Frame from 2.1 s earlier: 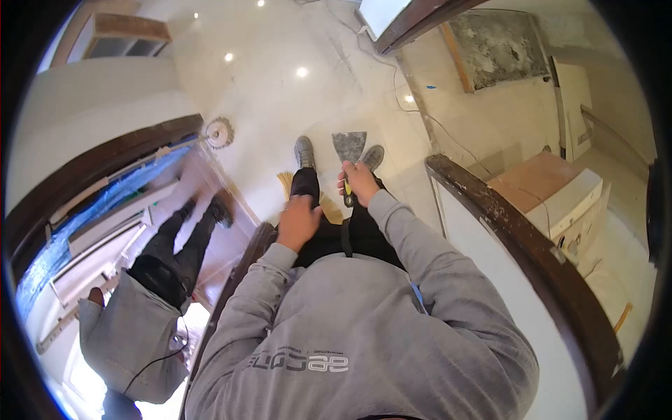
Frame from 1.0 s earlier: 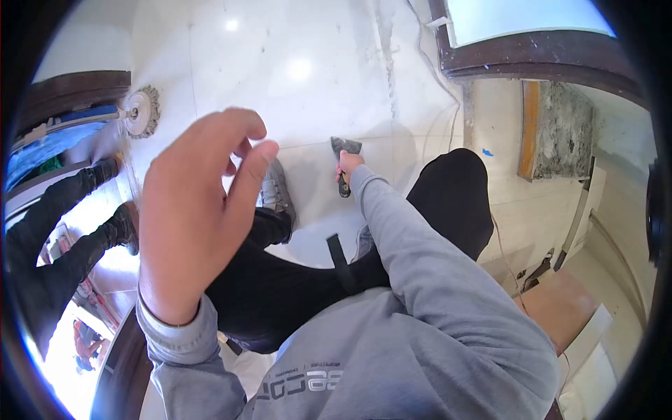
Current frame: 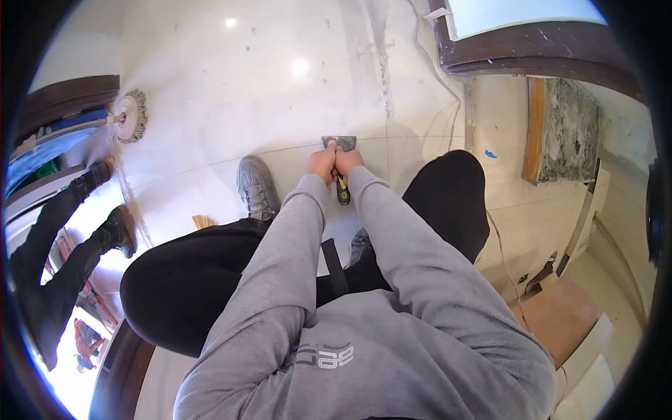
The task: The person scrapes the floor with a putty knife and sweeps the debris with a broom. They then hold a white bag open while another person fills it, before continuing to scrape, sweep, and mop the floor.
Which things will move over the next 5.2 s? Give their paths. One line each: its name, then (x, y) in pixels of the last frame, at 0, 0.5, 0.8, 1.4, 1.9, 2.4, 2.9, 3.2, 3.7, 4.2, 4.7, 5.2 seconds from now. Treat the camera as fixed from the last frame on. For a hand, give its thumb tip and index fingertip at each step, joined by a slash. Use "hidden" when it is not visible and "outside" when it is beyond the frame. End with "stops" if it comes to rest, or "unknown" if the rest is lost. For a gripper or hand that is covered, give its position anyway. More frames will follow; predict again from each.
putty knife with black and yellow handle: (340, 165) (346, 161) (345, 161) (347, 158) (345, 158) (343, 136) (306, 144) (301, 135) (330, 126) (329, 101) (331, 111) (348, 154)
left hand: (336, 142)/(338, 158) (335, 136)/(342, 149) (332, 134)/(339, 149) (337, 132)/(342, 147) (333, 124)/(336, 141) (328, 111)/(335, 127) (289, 121)/(297, 128) (281, 109)/(291, 116) (313, 103)/(324, 117) (315, 78)/(322, 92) (316, 83)/(322, 99) (335, 123)/(343, 136)
right hand: (335, 144)/(333, 158) (333, 142)/(334, 159) (335, 140)/(334, 156) (337, 134)/(336, 154) (336, 128)/(336, 147) (331, 113)/(330, 131) (294, 121)/(295, 138) (286, 109)/(291, 127) (318, 104)/(318, 122) (317, 79)/(317, 95) (320, 82)/(319, 99) (343, 128)/(351, 137)

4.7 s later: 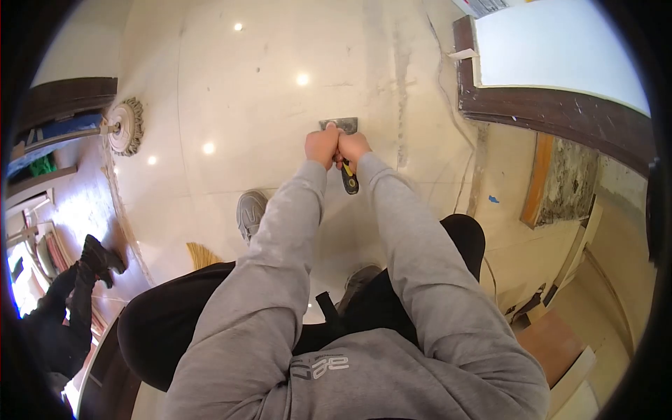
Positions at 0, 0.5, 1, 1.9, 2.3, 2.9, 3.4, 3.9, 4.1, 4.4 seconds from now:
putty knife with black and yellow handle: (343, 152) (356, 199) (369, 187) (374, 175) (371, 185) (374, 158) (373, 181) (371, 162) (370, 168) (367, 181)
left hand: (329, 119)/(333, 135) (346, 165)/(353, 179) (362, 159)/(365, 163) (366, 153)/(370, 167) (362, 155)/(365, 171) (365, 131)/(370, 146) (364, 148)/(367, 161) (363, 137)/(367, 151) (362, 142)/(367, 155) (358, 149)/(363, 166)
right hand: (336, 121)/(334, 141) (354, 171)/(360, 179) (368, 163)/(370, 175) (369, 151)/(365, 168) (368, 157)/(364, 173) (368, 135)/(365, 155) (368, 148)/(368, 167) (366, 138)/(360, 158) (365, 142)/(360, 161) (364, 147)/(361, 167)

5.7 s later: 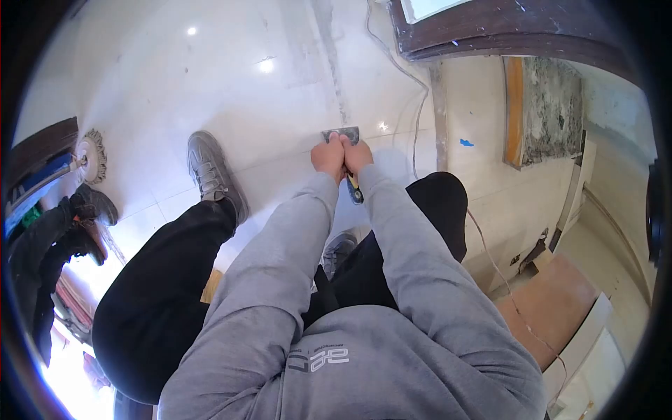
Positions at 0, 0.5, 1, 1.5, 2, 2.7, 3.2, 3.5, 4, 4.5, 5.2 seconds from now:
putty knife with black and yellow handle: (348, 162) (354, 158) (352, 165) (350, 151) (349, 147) (350, 161) (351, 157) (348, 163) (354, 156) (351, 143) (343, 124)
left hand: (333, 136)/(337, 149) (342, 134)/(351, 150) (337, 134)/(339, 149) (337, 131)/(339, 147) (337, 130)/(339, 145) (336, 135)/(337, 149) (337, 133)/(342, 148) (334, 131)/(337, 146) (340, 135)/(349, 148) (337, 121)/(342, 136) (332, 102)/(338, 116)
right hand: (341, 134)/(347, 144) (350, 137)/(348, 155) (348, 136)/(346, 153) (346, 133)/(343, 152) (345, 130)/(341, 152) (345, 129)/(341, 149) (344, 131)/(341, 150) (342, 133)/(338, 152) (353, 134)/(353, 149) (345, 117)/(347, 137) (336, 101)/(335, 124)

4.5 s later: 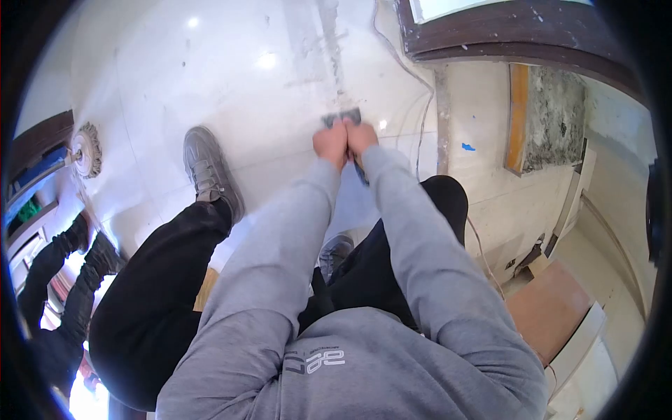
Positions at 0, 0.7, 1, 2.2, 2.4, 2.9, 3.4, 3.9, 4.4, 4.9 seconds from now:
putty knife with black and yellow handle: (351, 144) (343, 124) (343, 121) (350, 146) (355, 141) (354, 160) (341, 155) (338, 155) (336, 158) (332, 155)
left hand: (337, 120)/(342, 135) (333, 101)/(339, 116) (333, 106)/(340, 118) (336, 121)/(342, 136) (346, 125)/(347, 134) (339, 144)/(349, 154) (328, 136)/(327, 149) (328, 129)/(320, 140) (326, 127)/(316, 138) (320, 131)/(311, 142)
right hand: (346, 116)/(347, 137) (337, 100)/(335, 123) (337, 99)/(335, 123) (349, 135)/(346, 146) (363, 139)/(371, 125) (351, 166)/(352, 146) (340, 157)/(341, 138) (336, 155)/(340, 135) stops

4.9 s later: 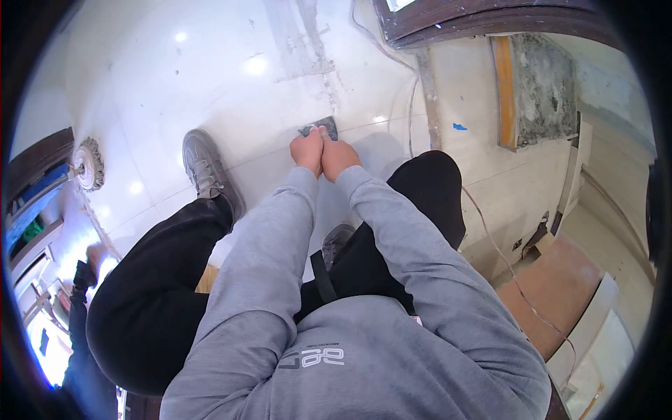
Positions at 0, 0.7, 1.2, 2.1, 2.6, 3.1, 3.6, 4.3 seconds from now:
putty knife with black and yellow handle: (326, 145) (326, 135) (325, 136) (336, 147) (335, 141) (335, 136) (337, 133) (341, 141)
left hand: (312, 123)/(305, 135) (317, 118)/(313, 131) (316, 119)/(314, 131) (325, 127)/(320, 140) (323, 122)/(321, 133) (326, 119)/(323, 130) stops
right hand: (325, 140)/(326, 122) (328, 139)/(330, 120) (327, 140)/(329, 121) (334, 143)/(337, 127) (333, 139)/(336, 120) (333, 135)/(338, 117) (335, 136)/(341, 119) (338, 135)/(343, 120)

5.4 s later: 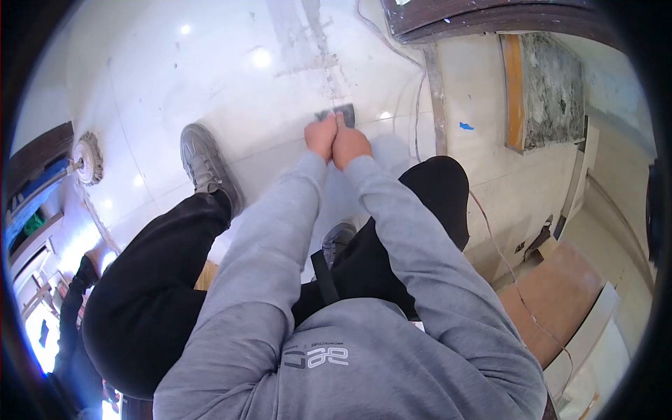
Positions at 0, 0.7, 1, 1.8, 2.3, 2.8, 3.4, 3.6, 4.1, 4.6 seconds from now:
putty knife with black and yellow handle: (342, 134) (337, 126) (333, 135) (337, 138) (334, 132) (332, 130) (332, 128) (331, 134) (331, 130) (330, 129)
left hand: (328, 111)/(325, 124) (326, 106)/(322, 115) (322, 108)/(325, 118) (324, 113)/(329, 122) (322, 107)/(326, 117) (321, 104)/(322, 117) stops
right hand: (337, 129)/(343, 111) (332, 122)/(338, 105) (326, 131)/(340, 110) (332, 113)/(333, 133) (327, 107)/(326, 130) (327, 104)/(323, 125) (327, 100)/(321, 120) stops

